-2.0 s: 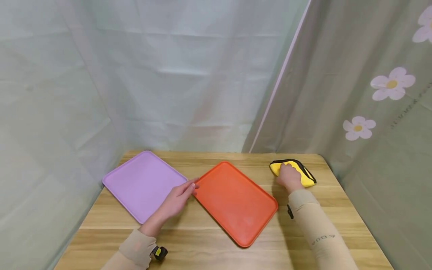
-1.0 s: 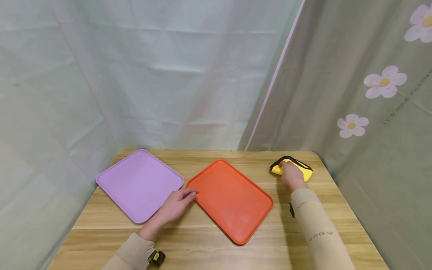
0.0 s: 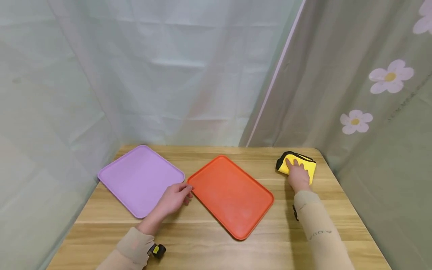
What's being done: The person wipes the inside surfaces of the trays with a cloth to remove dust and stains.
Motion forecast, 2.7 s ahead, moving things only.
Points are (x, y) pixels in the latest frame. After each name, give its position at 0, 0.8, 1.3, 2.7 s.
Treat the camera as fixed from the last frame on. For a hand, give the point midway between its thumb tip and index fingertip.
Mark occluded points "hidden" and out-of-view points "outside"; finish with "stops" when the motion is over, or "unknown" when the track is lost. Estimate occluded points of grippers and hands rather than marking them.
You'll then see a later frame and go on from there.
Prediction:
yellow cloth with black trim: (296, 165) (298, 163) (304, 164) (305, 166)
left hand: (185, 189) (184, 192) (183, 189) (188, 200)
right hand: (284, 166) (286, 167) (301, 167) (305, 160)

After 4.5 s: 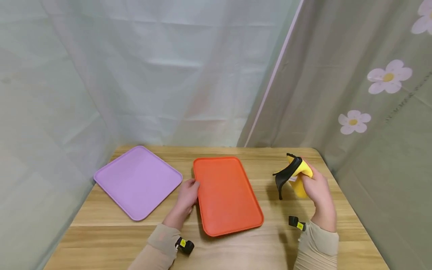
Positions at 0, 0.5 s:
right hand: (293, 167) (295, 176)

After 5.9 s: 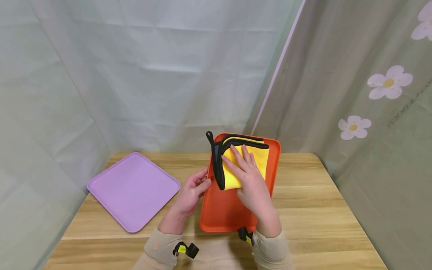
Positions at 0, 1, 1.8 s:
yellow cloth with black trim: (240, 162) (254, 159) (254, 158)
right hand: (228, 168) (242, 169) (241, 167)

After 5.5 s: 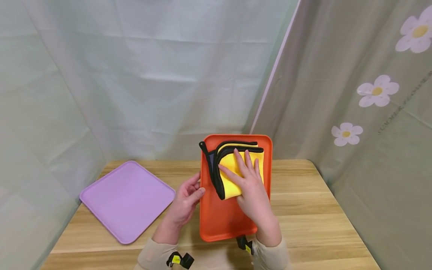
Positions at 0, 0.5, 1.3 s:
yellow cloth with black trim: (236, 170) (244, 168) (247, 168)
right hand: (227, 176) (234, 176) (238, 178)

